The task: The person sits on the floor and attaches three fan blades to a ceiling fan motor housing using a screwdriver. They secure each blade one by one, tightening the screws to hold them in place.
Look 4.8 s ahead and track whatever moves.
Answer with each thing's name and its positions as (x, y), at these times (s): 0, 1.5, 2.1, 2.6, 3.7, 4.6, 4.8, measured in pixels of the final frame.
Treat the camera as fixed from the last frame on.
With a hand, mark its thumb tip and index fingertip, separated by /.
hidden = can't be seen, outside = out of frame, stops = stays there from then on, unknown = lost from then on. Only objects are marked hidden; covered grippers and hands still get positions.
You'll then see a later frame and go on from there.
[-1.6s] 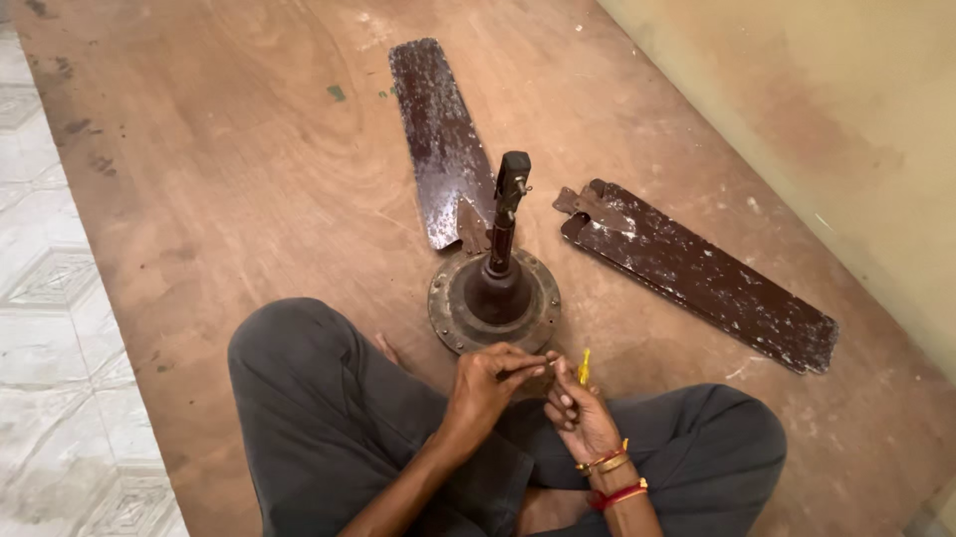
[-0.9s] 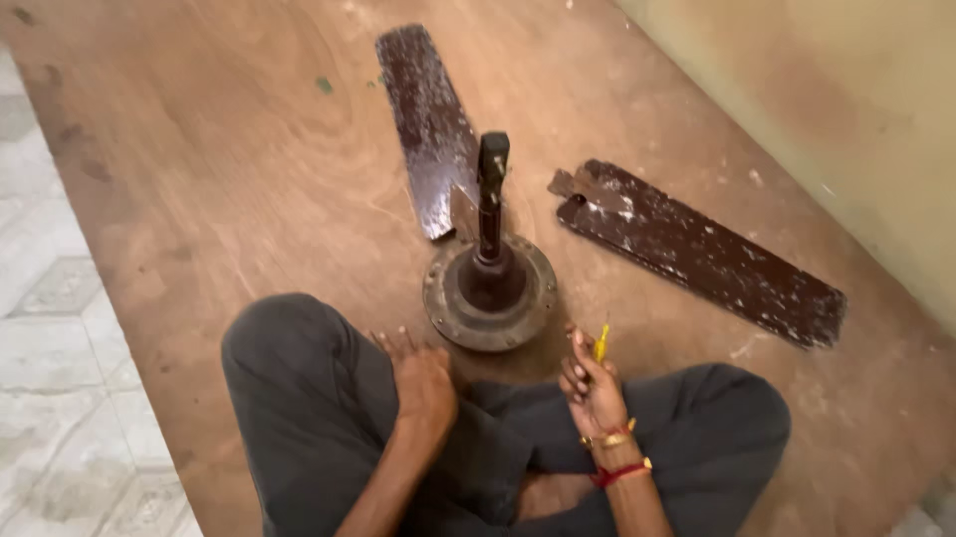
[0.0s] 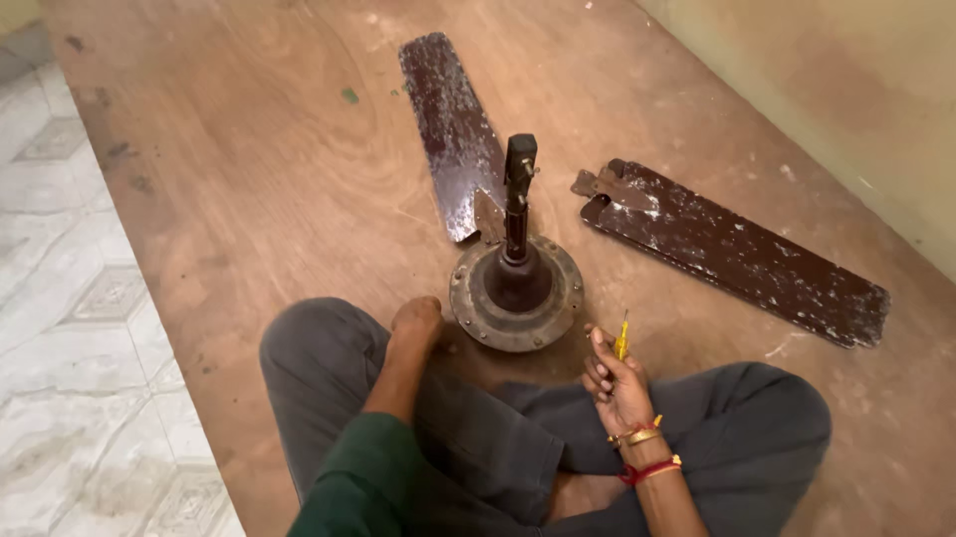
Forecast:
yellow screwdriver: (621, 342) (618, 342) (597, 352) (595, 359) (588, 361) (582, 362) (587, 356)
small dark screw: (589, 328) (583, 330) (557, 346) (552, 353) (548, 360) (553, 362) (555, 355)
left hand: (436, 317)/(435, 312) (436, 315)/(437, 312) (527, 358)/(518, 353) (538, 351)/(541, 338) (538, 359)/(542, 347) (541, 372)/(552, 350) (541, 369)/(548, 335)
right hand: (599, 339)/(585, 329) (595, 347)/(583, 329) (569, 357)/(563, 342) (560, 362)/(555, 351) (556, 365)/(546, 358) (558, 366)/(550, 376) (563, 360)/(556, 362)

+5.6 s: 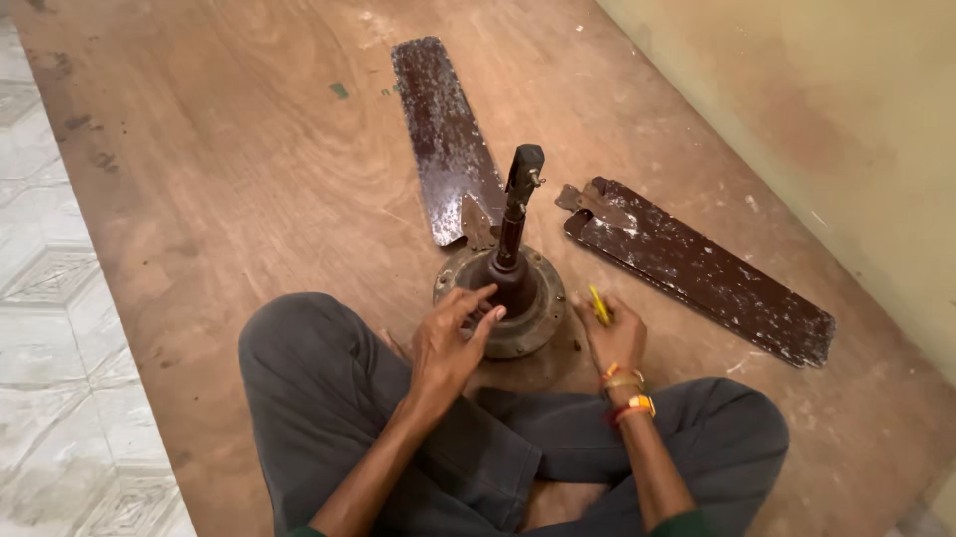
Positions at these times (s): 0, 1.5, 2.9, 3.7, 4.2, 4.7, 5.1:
ceiling fan motor with downrod and one blade: (502, 291) (494, 289) (497, 288) (522, 300) (522, 295) (524, 295) (540, 290)
yellow screwdriver: (599, 306) (563, 293) (593, 287) (578, 307) (577, 349) (669, 301) (679, 273)
left hand: (499, 313)/(492, 284) (498, 314)/(485, 272) (499, 311)/(486, 269) (490, 313)/(465, 266) (494, 310)/(471, 267) (502, 312)/(474, 264) (549, 219)/(487, 127)
right hand: (575, 299)/(588, 307) (557, 297)/(562, 285) (583, 294)/(578, 280) (571, 309)/(575, 297) (564, 358)/(566, 346) (654, 291)/(664, 313) (649, 312)/(705, 251)

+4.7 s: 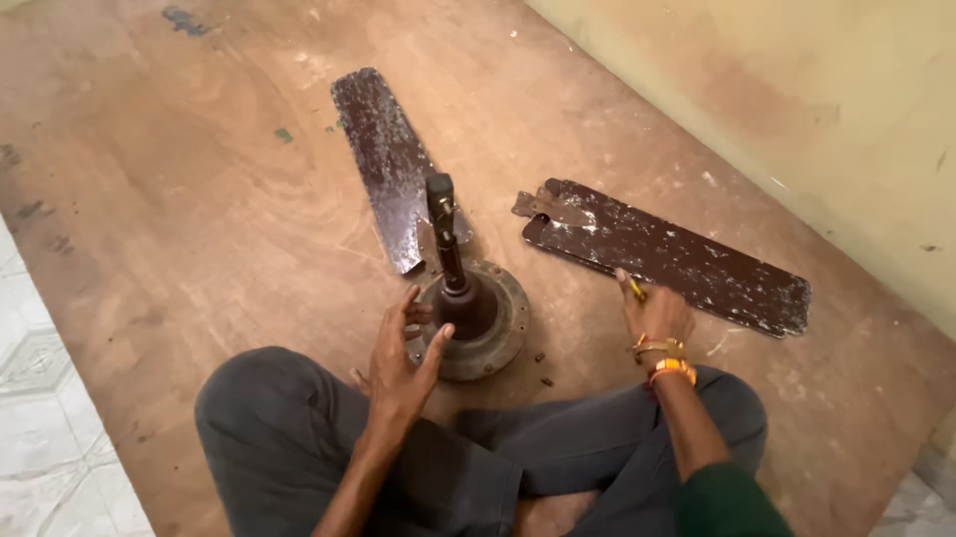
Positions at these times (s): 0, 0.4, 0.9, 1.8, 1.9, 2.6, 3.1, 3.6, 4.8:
ceiling fan motor with downrod and one blade: (468, 309) (468, 306) (474, 312) (465, 320) (462, 318) (437, 328) (413, 332) (419, 327) (420, 321)
paint-speckled brown fan blade: (668, 258) (661, 265) (660, 274) (674, 279) (672, 277) (674, 293) (681, 295) (679, 290) (633, 294)
yellow screwdriver: (635, 288) (644, 258) (657, 250) (660, 281) (664, 286) (675, 325) (669, 339) (667, 337) (613, 358)
left hand: (449, 329)/(416, 284) (464, 234)/(391, 150) (477, 263)/(486, 272) (475, 261)/(486, 267) (478, 262)/(489, 268) (453, 245)/(468, 256) (469, 242)/(479, 254) (474, 239)/(483, 245) (460, 249)/(471, 249)
right hand: (617, 280)/(633, 300) (620, 301)/(667, 232) (628, 309)/(664, 233) (667, 299)/(666, 265) (668, 300)/(664, 269) (691, 322)/(679, 307) (692, 332)/(669, 312) (692, 328)/(669, 311) (582, 352)/(587, 351)

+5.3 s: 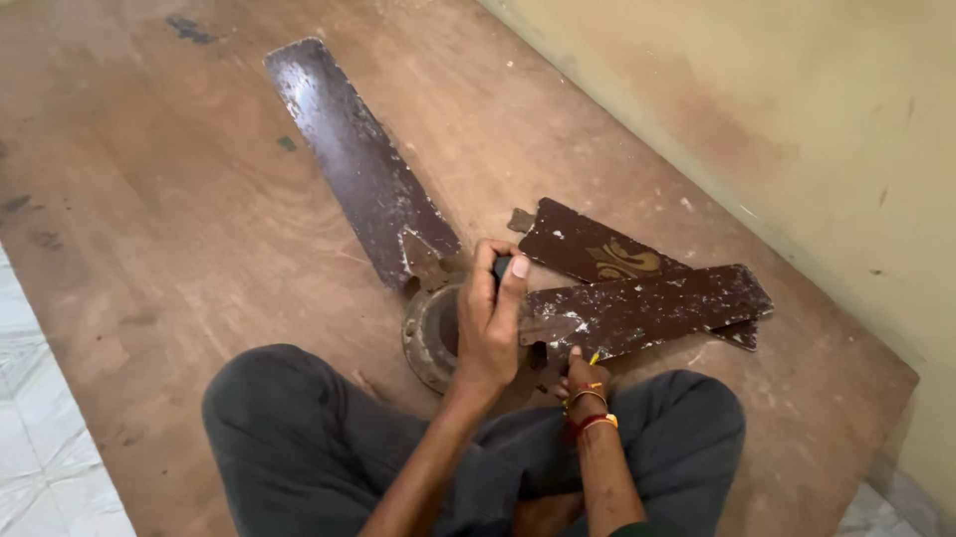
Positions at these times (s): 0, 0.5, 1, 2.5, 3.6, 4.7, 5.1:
yellow screwdriver: (595, 358) (594, 358) (593, 360) (525, 398) hidden hidden hidden
left hand: (517, 258)/(520, 263) (513, 266)/(516, 268) (515, 270)/(516, 274) (523, 264)/(523, 266) (536, 257)/(533, 258) stops
right hand: (575, 344)/(571, 363) (574, 346)/(571, 364) (573, 344)/(573, 365) (538, 398)/(540, 399) (531, 332)/(531, 326) (519, 332)/(526, 326) (516, 333)/(527, 328)

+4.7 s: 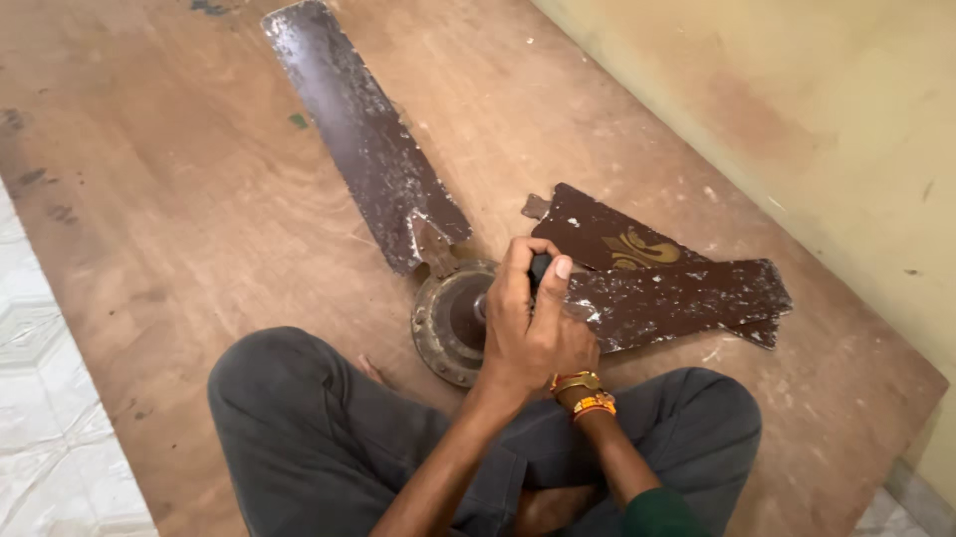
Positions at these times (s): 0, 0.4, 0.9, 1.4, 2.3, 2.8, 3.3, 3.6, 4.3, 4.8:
yellow screwdriver: hidden hidden (553, 335) (554, 332) (543, 376) (546, 369) (549, 363) (571, 304) (557, 305) (546, 305)
right hand: (528, 328)/(535, 321) (525, 329)/(536, 323) (537, 332)/(549, 315) (544, 332)/(549, 314) (556, 376)/(554, 377) (535, 369)/(537, 376) (551, 368)/(546, 355) (545, 303)/(544, 301) (536, 305)/(538, 297) (532, 306)/(540, 296)

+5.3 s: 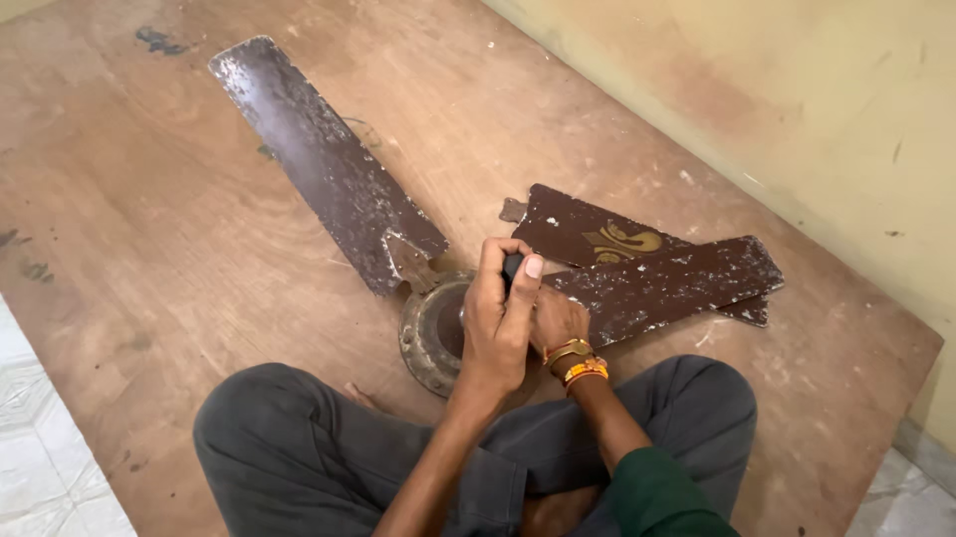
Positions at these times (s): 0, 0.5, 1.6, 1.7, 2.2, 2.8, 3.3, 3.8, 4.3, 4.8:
ceiling fan motor with downrod and one blade: (460, 328) (459, 332) (457, 346) (457, 344) (455, 346) (453, 344) (449, 345) stops
yellow screwdriver: hidden hidden (578, 325) (573, 321) (573, 318) (571, 319) (569, 316) (566, 314) (561, 316) (556, 319)
left hand: (530, 259)/(527, 260) (526, 260)/(526, 263) (545, 261)/(540, 256) (547, 262)/(542, 259) (544, 262)/(539, 260) (543, 264)/(540, 262) (550, 267)/(545, 264) (545, 263)/(540, 261) (538, 267)/(537, 262) (536, 267)/(535, 263)
right hand: (516, 302)/(524, 297) (523, 307)/(532, 315) (585, 328)/(598, 302) (578, 326)/(586, 298) (577, 321)/(579, 298) (573, 322)/(572, 298) (564, 326)/(563, 304) (561, 322)/(564, 295) (562, 319)/(562, 293) (559, 317)/(555, 288)

